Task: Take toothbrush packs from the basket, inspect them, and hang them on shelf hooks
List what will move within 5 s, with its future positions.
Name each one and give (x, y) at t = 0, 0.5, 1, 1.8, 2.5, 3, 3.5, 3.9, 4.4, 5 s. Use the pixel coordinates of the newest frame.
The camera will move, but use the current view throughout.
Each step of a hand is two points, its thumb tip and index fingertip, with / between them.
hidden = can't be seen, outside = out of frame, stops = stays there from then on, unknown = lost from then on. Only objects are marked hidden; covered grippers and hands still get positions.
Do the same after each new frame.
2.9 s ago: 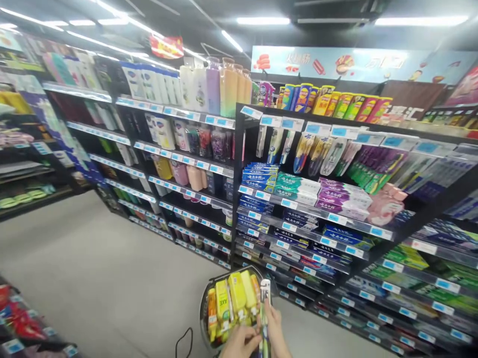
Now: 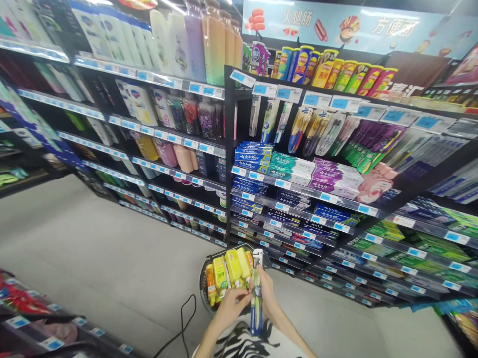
green and blue toothbrush pack: (257, 291) (259, 293) (260, 294) (261, 291) (257, 307) (260, 298) (267, 278) (264, 276) (257, 280) (259, 275)
left hand: (252, 294)/(249, 306) (254, 303)/(247, 327) (256, 305)/(252, 326) (255, 302)/(252, 321) (257, 323)/(256, 332) (260, 313)/(260, 325) (256, 302)/(257, 281) (251, 300)/(255, 282) (254, 296)/(255, 291) (254, 293)/(252, 299)
right hand: (260, 263)/(252, 275) (262, 264)/(254, 276) (263, 264)/(256, 276) (264, 263)/(256, 275) (250, 281)/(244, 296) (257, 272)/(249, 285) (272, 259)/(264, 260) (273, 260)/(263, 257) (261, 268)/(262, 265) (258, 273)/(260, 265)

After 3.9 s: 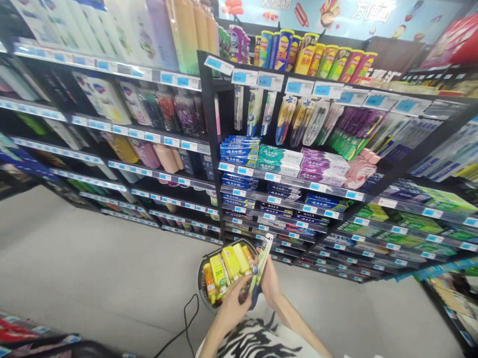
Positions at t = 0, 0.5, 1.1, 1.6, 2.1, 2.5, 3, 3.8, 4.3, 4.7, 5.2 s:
green and blue toothbrush pack: (260, 270) (254, 274) (255, 269) (256, 269) (251, 264) (256, 269) (254, 265) (254, 263) (255, 263) (255, 264) (233, 258)
left hand: (249, 294)/(252, 276) (252, 290)/(252, 285) (251, 287)/(250, 293) (253, 289)/(252, 295) (248, 286)/(247, 297) (246, 287)/(252, 300) (255, 295)/(257, 303) (252, 290)/(255, 302) (252, 290)/(254, 298) (251, 288)/(252, 288) (231, 279)/(240, 275)
right hand: (268, 253)/(257, 251) (256, 262)/(257, 259) (253, 268)/(256, 260) (255, 266)/(257, 260) (252, 267)/(251, 257) (261, 261)/(248, 266) (258, 262)/(257, 271) (252, 266)/(256, 269) (253, 265)/(257, 268) (252, 267)/(257, 268) (249, 270)/(250, 269)

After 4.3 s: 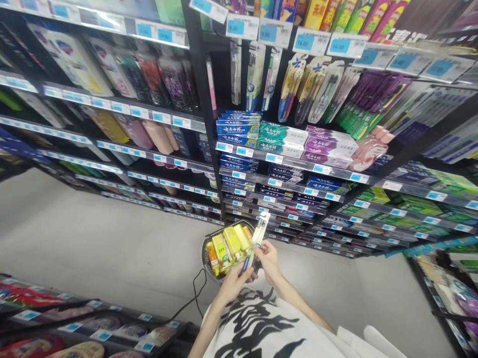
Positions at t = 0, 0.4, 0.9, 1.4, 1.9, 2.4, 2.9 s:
green and blue toothbrush pack: (255, 244) (255, 244) (234, 239) (230, 239) (232, 240) (243, 238) (252, 241)
left hand: (252, 267)/(254, 274) (251, 266)/(252, 265) (233, 258)/(241, 255) (229, 260)/(237, 258) (230, 260)/(238, 258) (246, 261)/(246, 258) (249, 264)/(246, 265)

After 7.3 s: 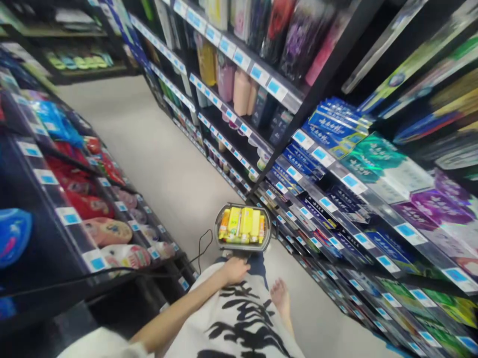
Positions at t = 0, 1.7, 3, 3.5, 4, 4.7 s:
white toothbrush pack: hidden hidden hidden hidden (261, 240) (273, 247)
left hand: (246, 273)/(246, 272) (241, 240)/(239, 239) unknown

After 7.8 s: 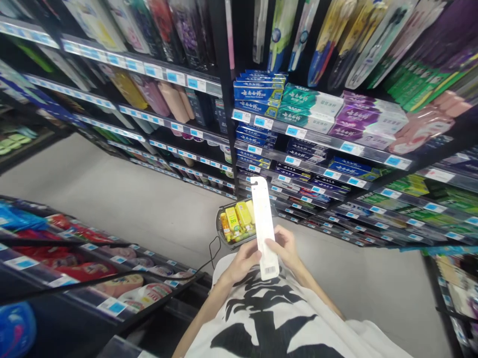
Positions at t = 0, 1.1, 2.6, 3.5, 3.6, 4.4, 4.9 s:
white toothbrush pack: (264, 228) (256, 229) (257, 227) (255, 228) stops
left hand: (261, 251)/(272, 242) (243, 238)/(246, 226) (230, 231)/(249, 229) (248, 234)/(247, 228) (249, 235)/(247, 228) (254, 237)/(246, 225) (254, 237)/(246, 226)
right hand: (267, 240)/(269, 241) (286, 223)/(282, 222) (287, 223)/(283, 223) (285, 223)/(280, 222) stops

